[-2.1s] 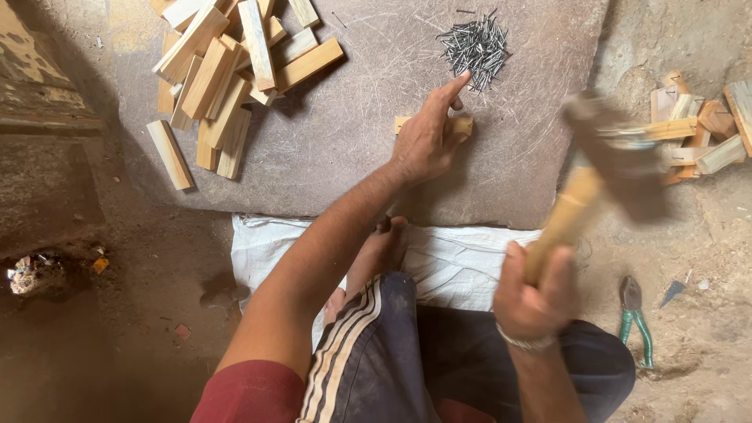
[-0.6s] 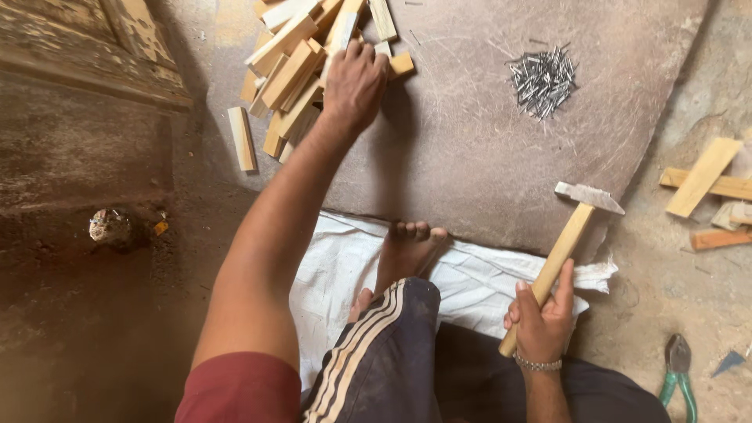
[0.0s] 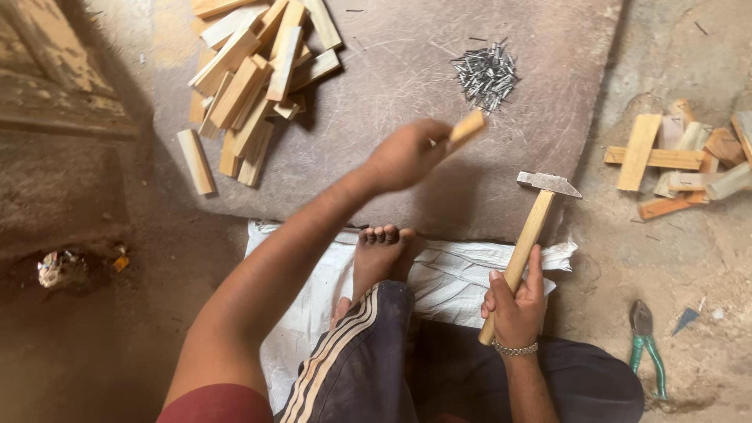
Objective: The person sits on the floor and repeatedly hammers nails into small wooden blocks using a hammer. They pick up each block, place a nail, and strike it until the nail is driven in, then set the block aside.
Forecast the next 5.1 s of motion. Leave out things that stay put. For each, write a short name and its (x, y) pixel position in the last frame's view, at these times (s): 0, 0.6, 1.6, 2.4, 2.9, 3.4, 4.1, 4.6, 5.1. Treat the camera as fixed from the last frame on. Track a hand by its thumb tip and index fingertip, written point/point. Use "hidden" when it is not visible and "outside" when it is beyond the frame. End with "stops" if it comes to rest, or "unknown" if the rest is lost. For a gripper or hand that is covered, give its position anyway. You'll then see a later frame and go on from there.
hammer with wooden handle: (528, 240) (533, 236) (509, 239) (518, 243) (520, 239) (517, 224) (589, 201) (526, 235) (523, 237)
orange-brown wooden block: (452, 137) (451, 161) (451, 161) (442, 154) (441, 150) (439, 150) (443, 144) (434, 133) (435, 150)
left hand: (450, 149)/(456, 135) (457, 156)/(455, 142) (456, 102)/(457, 101) (479, 145)/(480, 142) (478, 140)/(481, 134) (479, 143)/(481, 133) (473, 160)/(477, 99) (453, 123)/(449, 102) (435, 155)/(441, 137)
right hand: (494, 274)/(536, 246) (496, 276)/(539, 248) (477, 287)/(513, 258) (486, 288)/(524, 254) (486, 284)/(526, 251) (487, 277)/(525, 244) (520, 247)/(577, 241) (497, 284)/(532, 254) (491, 282)/(529, 253)

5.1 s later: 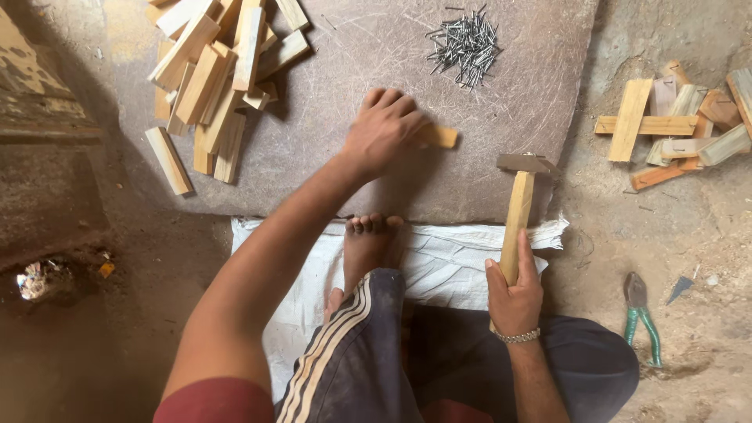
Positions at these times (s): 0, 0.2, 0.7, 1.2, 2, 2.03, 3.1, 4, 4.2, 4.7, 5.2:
hammer with wooden handle: (517, 216) (518, 214) (520, 216) (516, 208) (526, 207) (525, 209) (519, 206) (516, 198) (529, 184) (539, 223) (499, 226)
orange-brown wooden block: (423, 133) (439, 123) (433, 124) (433, 124) (433, 124) (433, 124) (433, 123) (427, 121) (426, 119) (437, 126) (417, 128)
left hand: (423, 138)/(428, 119) (450, 116)/(445, 109) (454, 78)/(456, 76) (460, 109)/(455, 106) (466, 137)/(460, 133) (466, 123)/(459, 119) (467, 124)/(467, 120) (463, 126)/(466, 107) (461, 131)/(461, 81) (458, 138)/(467, 80) (417, 134)/(414, 128)
right hand: (488, 263)/(523, 232) (487, 261)/(523, 230) (489, 261)/(526, 229) (487, 254)/(521, 223) (497, 256)/(537, 215) (496, 259)/(535, 219) (487, 256)/(525, 221) (491, 252)/(525, 216) (494, 248)/(531, 218) (502, 257)/(542, 256) (481, 269)/(519, 231)

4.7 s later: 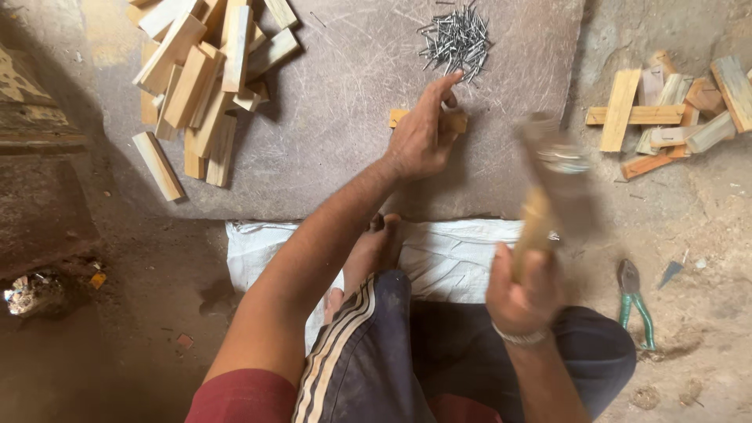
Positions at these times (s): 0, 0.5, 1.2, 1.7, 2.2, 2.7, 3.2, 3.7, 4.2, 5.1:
hammer with wooden handle: (538, 211) (496, 216) (504, 206) (499, 209) (507, 204) (506, 203) (507, 203) (506, 204) (509, 200) (500, 207)
orange-brown wooden block: (428, 120) (412, 122) (663, 82) stops
pale wooden block: (271, 54) (271, 54) (271, 54) (292, 31) (427, 119) (415, 127) (420, 123) (422, 124) (422, 124) (407, 125)
left hand: (449, 130)/(455, 71) (407, 129)/(404, 123) (377, 110)/(371, 88) (295, 51)/(300, 47) (425, 130)/(429, 110) (410, 139)/(403, 124) (417, 127)/(411, 126) (436, 80)/(437, 72) (415, 127)/(417, 122) (441, 114)/(447, 108)
right hand: (503, 247)/(544, 244) (480, 260)/(516, 220) (477, 252)/(511, 212) (476, 252)/(509, 212) (480, 250)/(516, 213) (479, 249)/(516, 211) (480, 250)/(517, 211) (479, 250)/(516, 211) (479, 247)/(518, 209) (475, 256)/(508, 215)

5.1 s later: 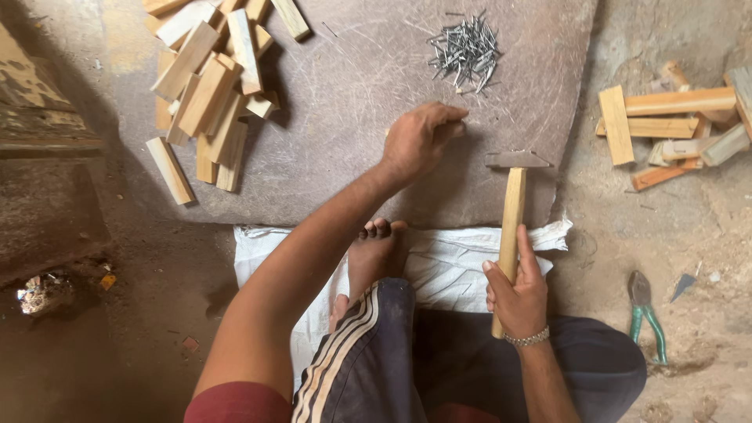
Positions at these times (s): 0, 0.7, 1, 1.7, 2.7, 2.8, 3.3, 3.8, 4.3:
hammer with wooden handle: (512, 217) (511, 213) (495, 219) (499, 174) (527, 218) (527, 219) (521, 216) (521, 215) (500, 178)
pale wooden block: (423, 132) (422, 126) (408, 140) (426, 131) (412, 131) (409, 145) (444, 127) stops
left hand: (458, 123)/(464, 117) (459, 120)/(461, 114) (443, 135)/(443, 135) (463, 132)/(454, 75) (411, 102)/(391, 93) (390, 129)/(374, 113) (449, 111)/(441, 110) (457, 89)/(457, 92) (452, 148)/(458, 142)
right hand: (485, 265)/(520, 226) (482, 265)/(515, 228) (476, 269)/(504, 232) (479, 230)/(508, 194) (499, 266)/(532, 234) (498, 264)/(532, 233) (491, 260)/(528, 228) (490, 258)/(528, 228) (477, 232)/(507, 196)

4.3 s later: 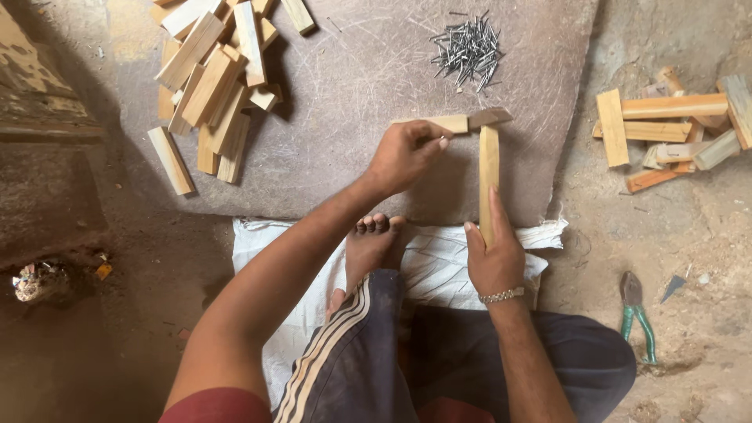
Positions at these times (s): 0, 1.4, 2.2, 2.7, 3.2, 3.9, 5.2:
hammer with wooden handle: (489, 172) (489, 163) (509, 219) (497, 218) (502, 221) (502, 212) (505, 211)
pale wooden block: (431, 125) (410, 125) (417, 127) (647, 161) stops
pale greenish wooden block: (296, 12) (296, 12) (296, 12) (296, 12) (355, 70) (418, 133) (427, 125)
left hand: (442, 143)/(447, 137) (450, 124)/(442, 72) (434, 119)/(443, 94) (580, 133)/(566, 77) (305, 16)/(272, 0) (393, 142)/(405, 135) (398, 129)/(399, 151)
right hand: (468, 226)/(496, 190) (465, 219)/(497, 182) (485, 261)/(520, 223) (470, 265)/(506, 227) (472, 262)/(511, 226) stops

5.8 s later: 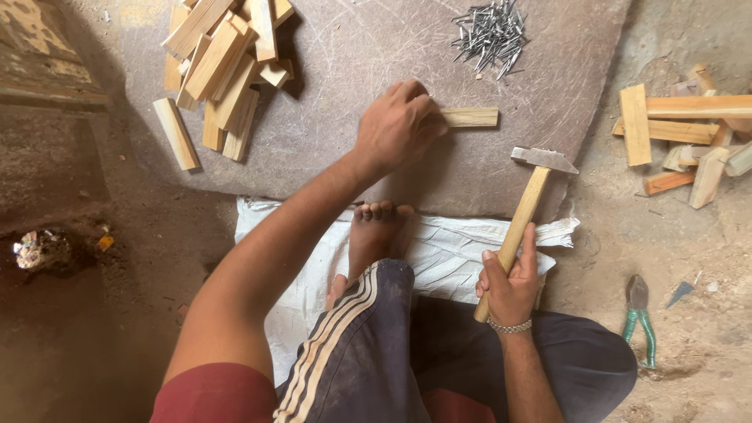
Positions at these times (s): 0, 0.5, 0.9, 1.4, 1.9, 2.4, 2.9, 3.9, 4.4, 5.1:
hammer with wooden handle: (523, 214) (520, 211) (522, 207) (520, 175) (517, 197) (516, 195) (521, 168) (513, 198) (517, 204) (516, 208)
pale greenish wooden block: (455, 118) (455, 113) (455, 113) (455, 113) (443, 111) (443, 107) (438, 113) (430, 118) (424, 103) (450, 104)
left hand: (442, 124)/(429, 116) (491, 65)/(483, 61) (488, 61)/(482, 64) (470, 114)/(473, 102) (472, 106)/(476, 96) (474, 103)/(476, 95) (472, 111)/(475, 78) (456, 116)/(465, 74) (422, 114)/(411, 91) (469, 62)/(462, 67)
right hand: (489, 254)/(531, 225) (486, 256)/(528, 224) (487, 252)/(528, 220) (485, 226)/(520, 195) (482, 248)/(522, 211) (481, 246)/(521, 211) (490, 238)/(527, 201) (486, 248)/(519, 213) stops

